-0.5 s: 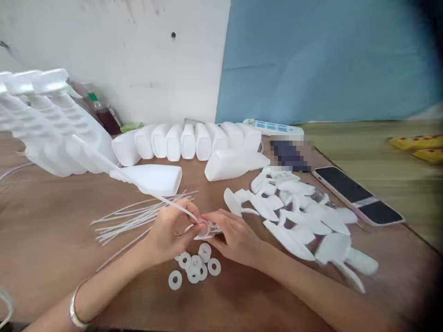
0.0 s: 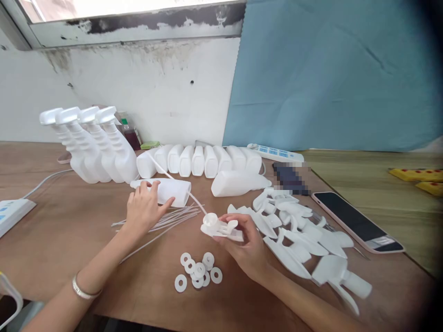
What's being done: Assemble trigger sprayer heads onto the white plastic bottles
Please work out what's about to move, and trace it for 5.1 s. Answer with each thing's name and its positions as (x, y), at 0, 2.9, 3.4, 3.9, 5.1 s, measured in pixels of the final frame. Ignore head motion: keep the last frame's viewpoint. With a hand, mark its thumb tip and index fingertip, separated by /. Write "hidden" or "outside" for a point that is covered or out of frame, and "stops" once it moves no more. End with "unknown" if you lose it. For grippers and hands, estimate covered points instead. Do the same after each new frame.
white plastic bottle: (166, 192) (142, 179) (132, 183) (129, 184) (157, 200)
white trigger sprayer head: (221, 228) hidden hidden (273, 250) (206, 226)
thin white dip tube: (179, 185) hidden hidden (206, 200) hidden
left hand: (172, 198)/(161, 185) (159, 179)/(152, 167) (158, 183)/(157, 174) (158, 184)/(158, 177) (199, 229)/(189, 200)

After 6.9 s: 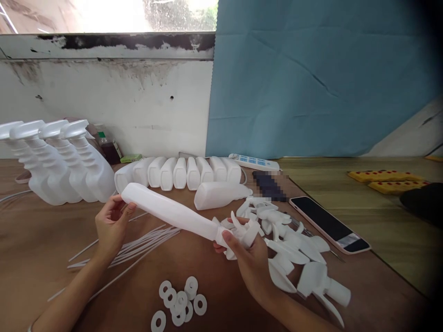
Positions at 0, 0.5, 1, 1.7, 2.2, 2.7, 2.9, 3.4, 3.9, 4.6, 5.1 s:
white plastic bottle: (168, 211) (167, 210) (166, 211) (168, 213) (168, 210) (159, 212) (155, 223) (156, 212) (162, 213) stops
white trigger sprayer head: (239, 234) (235, 235) (233, 236) (235, 243) (237, 233) (238, 255) (224, 289) (230, 232) (237, 227) stops
right hand: (226, 229)/(232, 222) (219, 240)/(229, 223) (216, 248)/(226, 226) (218, 248)/(228, 236) (223, 235)/(223, 228) (218, 253)/(219, 236) (210, 278)/(206, 261) (214, 234)/(212, 230) (219, 235)/(224, 223) (222, 231)/(223, 230) (223, 238)/(227, 217)

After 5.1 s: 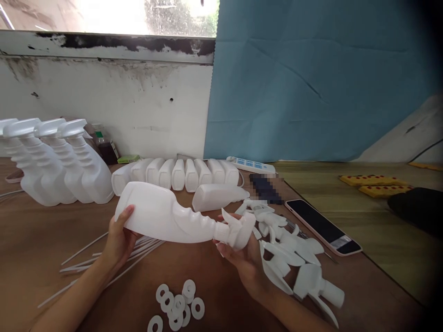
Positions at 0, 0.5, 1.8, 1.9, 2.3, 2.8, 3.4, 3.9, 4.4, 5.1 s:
white plastic bottle: (161, 215) (161, 214) (143, 236) (148, 240) (189, 266) (173, 277) outside outside (56, 215) (56, 215)
white trigger sprayer head: (237, 230) (237, 230) (233, 231) (246, 222) (287, 203) (263, 176) outside outside hidden hidden
white trigger sprayer head: (220, 233) (220, 233) (220, 233) (220, 233) (220, 233) (220, 233) (220, 233) (220, 233) (219, 232) (198, 250)
left hand: (136, 204)/(138, 197) (137, 205)/(139, 200) (89, 225)/(83, 223) (100, 243)/(93, 230) (156, 266)/(152, 249) (156, 314)/(152, 250) (25, 236)/(8, 242) (24, 217)/(3, 223) (71, 277)/(72, 267) (190, 294)/(185, 284)
right hand: (222, 240)/(226, 219) (224, 228)/(221, 229) (235, 222)/(211, 226) (247, 252)/(214, 220) (258, 202)/(249, 195) (230, 181)/(227, 189) (173, 315)/(168, 261) outside/(167, 290) (217, 248)/(211, 230) (198, 254)/(197, 234)

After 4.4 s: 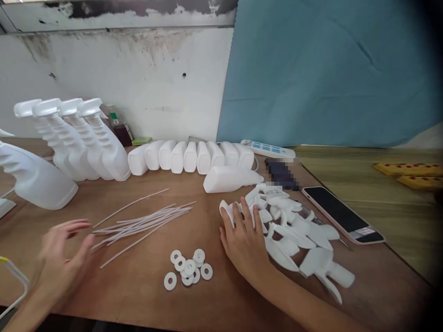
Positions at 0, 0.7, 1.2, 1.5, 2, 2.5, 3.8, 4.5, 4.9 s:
white trigger sprayer head: (230, 212) (209, 226) (208, 236) (206, 238) (202, 238) (205, 238) stops
white ring gasket: hidden (198, 257) (201, 236) (201, 235) (202, 236) (204, 235) (204, 233) stops
left hand: (102, 237)/(102, 229) (201, 261)/(196, 252) (204, 236)/(196, 232) (203, 233)/(194, 234) (203, 250)/(201, 238) (199, 240)/(203, 240) (201, 247)/(203, 233) (176, 208)/(168, 204) (140, 200)/(126, 203)
right hand: (227, 226)/(222, 209) (208, 229)/(208, 212) (206, 239)/(202, 223) (207, 240)/(200, 228) (206, 243)/(203, 236) (202, 245)/(203, 235) (203, 241)/(209, 225) (200, 245)/(207, 229) (202, 242)/(207, 230)

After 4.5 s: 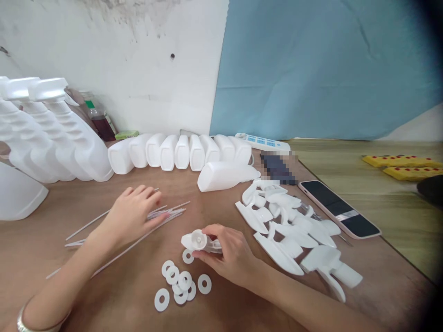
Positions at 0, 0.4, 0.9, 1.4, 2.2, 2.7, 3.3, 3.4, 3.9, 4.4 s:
thin white dip tube: (99, 218) (116, 200) (120, 203) (126, 207) (133, 187) (119, 201) (113, 204) (121, 200) (105, 233) (139, 196)
left hand: (166, 212)/(157, 208) (123, 204)/(106, 208) unknown
right hand: (196, 255)/(203, 236) (198, 252)/(203, 237) (198, 253)/(203, 238) (198, 253)/(201, 238) (200, 252)/(197, 235) (199, 252)/(197, 236) (197, 255)/(197, 236) (198, 254)/(197, 236) (197, 254)/(198, 239) (199, 252)/(200, 245)

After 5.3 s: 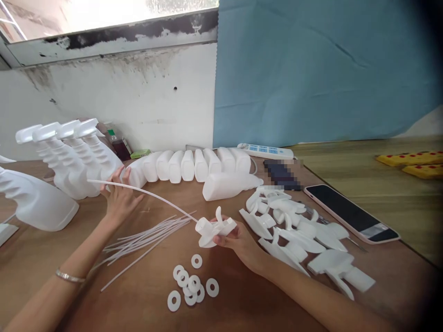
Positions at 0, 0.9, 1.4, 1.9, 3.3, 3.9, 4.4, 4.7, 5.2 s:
white trigger sprayer head: (215, 229) (231, 217) (318, 184) (293, 191) (229, 230) (227, 231) (230, 228) (232, 229) (234, 224)
thin white dip tube: (144, 192) (162, 206) (234, 153) (223, 171) hidden hidden hidden hidden hidden
white plastic bottle: (136, 173) (83, 210) (132, 183) (133, 188) (164, 209) (164, 209) (164, 209) (169, 206) (174, 205)
left hand: (147, 191)/(134, 169) (45, 226)/(64, 206) (98, 192)/(108, 181) (102, 198)/(112, 186) (133, 197)/(141, 191) (134, 198)/(141, 193) (133, 199)/(139, 191) (138, 205)/(139, 189) (148, 205)/(142, 190)
right hand: (213, 240)/(211, 228) (235, 218)/(229, 214) (316, 190)/(311, 182) (290, 194)/(283, 188) (220, 235)/(224, 223) (220, 236)/(221, 224) (218, 233)/(221, 228) (221, 226)/(221, 226) (222, 224)/(223, 222)

